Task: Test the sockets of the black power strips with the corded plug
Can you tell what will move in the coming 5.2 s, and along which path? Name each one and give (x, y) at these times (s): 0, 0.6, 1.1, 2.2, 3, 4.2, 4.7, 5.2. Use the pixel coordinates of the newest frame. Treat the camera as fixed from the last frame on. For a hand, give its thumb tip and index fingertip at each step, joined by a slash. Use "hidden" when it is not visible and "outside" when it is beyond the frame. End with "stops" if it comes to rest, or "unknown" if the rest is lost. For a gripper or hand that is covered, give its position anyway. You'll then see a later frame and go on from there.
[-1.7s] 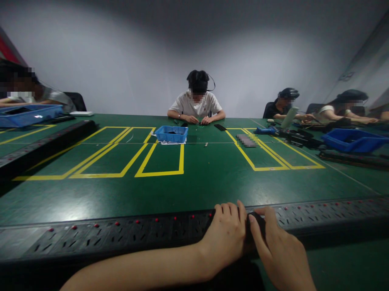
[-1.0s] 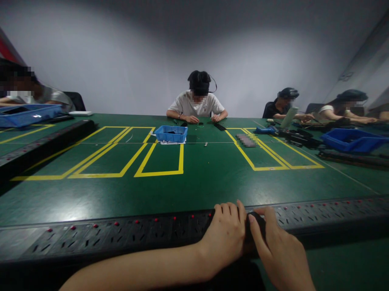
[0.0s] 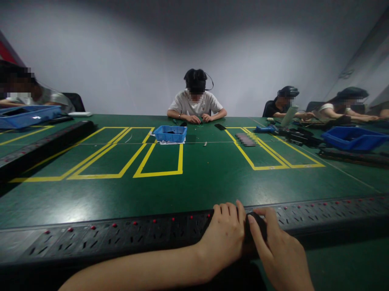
black corded plug: (256, 224) (256, 224) (256, 224) (256, 224) (254, 223) (255, 218) (253, 224) (291, 270)
left hand: (250, 230)/(241, 201) (250, 229)/(241, 201) (250, 230)/(241, 201) (251, 230)/(240, 201) (242, 225)/(241, 201) (257, 244)/(239, 202) (258, 243)/(241, 203) (257, 250)/(241, 203)
right hand: (253, 218)/(254, 215) (253, 218)/(255, 214) (253, 218)/(255, 215) (252, 219)/(255, 215) (251, 223)/(255, 213) (271, 199)/(264, 194) (264, 226)/(260, 214) outside/(297, 260)

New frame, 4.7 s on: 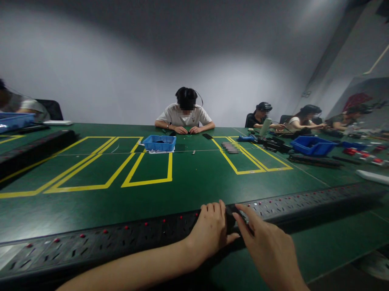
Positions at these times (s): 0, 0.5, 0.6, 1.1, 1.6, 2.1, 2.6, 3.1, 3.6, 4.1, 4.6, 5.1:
black corded plug: (232, 215) (261, 247) (265, 239) (223, 212) (211, 216) (217, 218) (223, 210) (218, 212) (222, 210) (220, 210) (216, 213) (212, 218)
left hand: (238, 233)/(224, 201) (237, 239)/(225, 201) (232, 237)/(221, 200) (223, 237)/(210, 204) (221, 236)/(209, 204) (220, 234)/(207, 205) (221, 236)/(207, 204) (220, 236)/(207, 205) (220, 234)/(207, 204) (221, 236)/(207, 204) (220, 236)/(207, 205) (219, 233)/(206, 203)
right hand: (240, 215)/(238, 207) (269, 263)/(265, 239) (268, 253)/(265, 229) (228, 210)/(226, 206) (218, 213)/(219, 201) (220, 222)/(221, 203) (232, 218)/(230, 205) (227, 219)/(227, 201) (233, 216)/(229, 200) (229, 215)/(226, 199) (222, 216)/(223, 200) (218, 226)/(220, 203)

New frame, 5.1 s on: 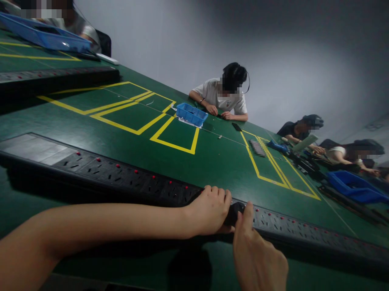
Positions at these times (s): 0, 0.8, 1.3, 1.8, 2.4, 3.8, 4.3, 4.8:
left hand: (236, 227)/(229, 193) (237, 224)/(238, 193) stops
right hand: (243, 222)/(250, 202) (238, 221)/(243, 200) (241, 224)/(245, 203) (248, 228)/(247, 204) (251, 234)/(248, 205) (248, 235)/(248, 205) (249, 235)/(248, 205) (245, 230)/(251, 205)

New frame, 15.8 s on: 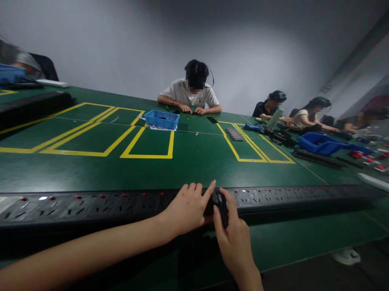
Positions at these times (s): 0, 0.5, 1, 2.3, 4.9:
black corded plug: (219, 200) (221, 194) (250, 191) (187, 202) (232, 197)
left hand: (213, 211)/(216, 182) (219, 216)/(215, 181) (215, 222)/(210, 179) (194, 216)/(191, 183) unknown
right hand: (219, 208)/(222, 189) (219, 194)/(217, 189) (263, 199)/(261, 180) (197, 196)/(197, 188) (238, 197)/(236, 190)

